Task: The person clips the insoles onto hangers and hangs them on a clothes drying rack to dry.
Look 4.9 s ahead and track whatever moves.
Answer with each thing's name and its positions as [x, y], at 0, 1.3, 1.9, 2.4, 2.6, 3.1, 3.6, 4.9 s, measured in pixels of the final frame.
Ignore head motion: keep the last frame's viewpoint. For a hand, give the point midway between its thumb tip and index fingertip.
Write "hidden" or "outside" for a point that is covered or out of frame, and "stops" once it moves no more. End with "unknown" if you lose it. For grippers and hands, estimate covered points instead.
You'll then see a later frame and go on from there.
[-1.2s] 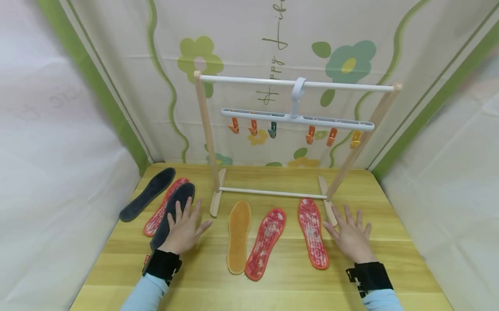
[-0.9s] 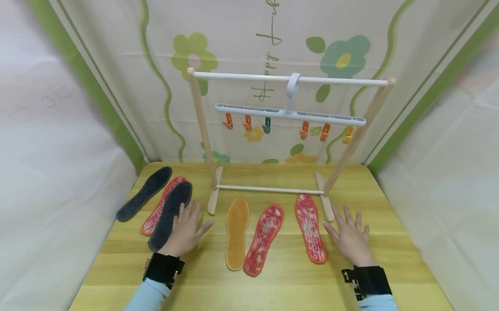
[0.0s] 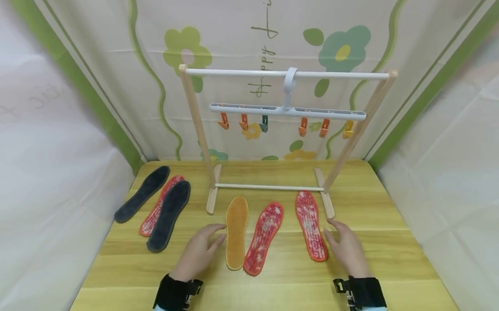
red patterned insole: [311, 226] [311, 226] [308, 226] [310, 228] [311, 230] [313, 230] [313, 222] [307, 215]
left hand: [225, 233] [235, 243] [232, 242] [223, 237] [219, 235] [213, 228] [211, 218] [208, 139]
right hand: [328, 226] [307, 216] [307, 209] [315, 206] [313, 209] [314, 211] [314, 204] [306, 199]

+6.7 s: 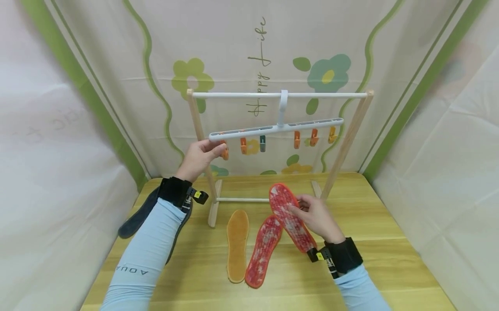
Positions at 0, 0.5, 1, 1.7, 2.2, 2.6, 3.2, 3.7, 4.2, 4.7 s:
red patterned insole: [291, 218] [264, 211] [247, 204] [236, 197] [233, 195] [231, 194] [228, 192] [226, 190] [227, 187] [228, 182]
right hand: [289, 206] [266, 204] [248, 196] [238, 188] [236, 185] [234, 184] [232, 182] [230, 180] [230, 177] [231, 174]

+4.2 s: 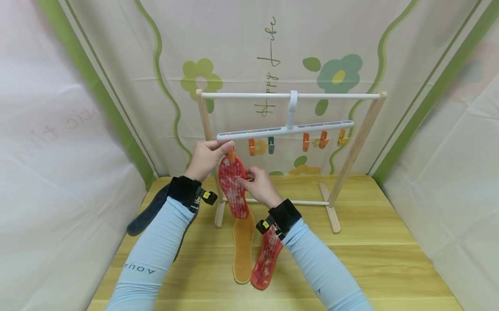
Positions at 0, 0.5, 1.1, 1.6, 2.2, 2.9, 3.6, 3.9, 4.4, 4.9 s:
red patterned insole: [233, 187] [235, 181] [234, 176] [236, 176] [237, 173] [240, 173] [242, 174] [243, 175] stops
left hand: [232, 144] [233, 145] [234, 145] [235, 144] [236, 143] [237, 144] [237, 146] [236, 146] [223, 157] [206, 190]
right hand: [237, 177] [237, 173] [237, 170] [237, 171] [237, 168] [240, 167] [244, 167] [249, 168] [272, 176] [294, 202]

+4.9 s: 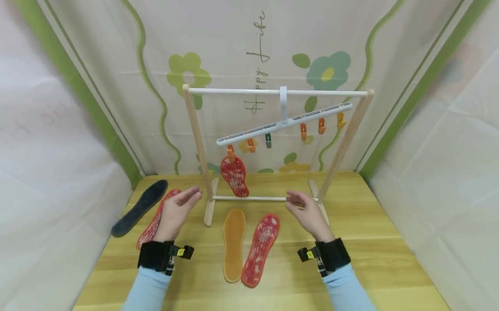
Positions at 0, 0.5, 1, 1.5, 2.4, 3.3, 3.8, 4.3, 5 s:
red patterned insole: [260, 251] [260, 251] [260, 251] [260, 251] [258, 248] [255, 247] [268, 242] [285, 233] [294, 232]
left hand: [197, 191] [204, 229] [218, 251] [223, 258] [220, 257] [216, 256] [223, 255] [231, 249] [256, 214]
right hand: [287, 199] [304, 221] [310, 236] [298, 245] [269, 232] [256, 232] [268, 229] [285, 223] [293, 221]

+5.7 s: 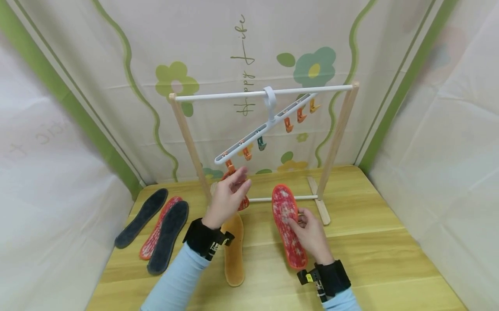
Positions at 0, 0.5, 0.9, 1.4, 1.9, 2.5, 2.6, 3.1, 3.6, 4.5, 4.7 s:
red patterned insole: [289, 227] [286, 226] [286, 227] [288, 226] [282, 221] [263, 199] [261, 197] [258, 193] [258, 193] [254, 190] [254, 190]
left hand: [248, 175] [240, 163] [238, 145] [240, 138] stops
right hand: [291, 218] [287, 216] [287, 217] [289, 217] [282, 212] [264, 193] [263, 191] [259, 187] [259, 186] [256, 183] [255, 183]

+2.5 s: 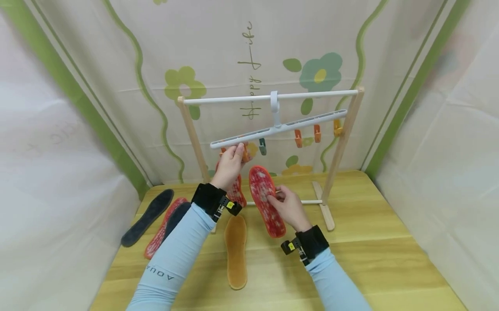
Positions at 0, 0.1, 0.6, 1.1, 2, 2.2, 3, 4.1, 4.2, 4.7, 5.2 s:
red patterned insole: [267, 202] [265, 200] [262, 196] [262, 195] [258, 193] [258, 193] [256, 190] [258, 188] stops
left hand: [245, 146] [245, 146] [245, 145] [245, 144] [245, 144] [245, 143] [245, 142] [247, 148] [246, 150] [241, 160] [230, 180]
right hand: [269, 196] [267, 194] [264, 190] [263, 189] [260, 186] stops

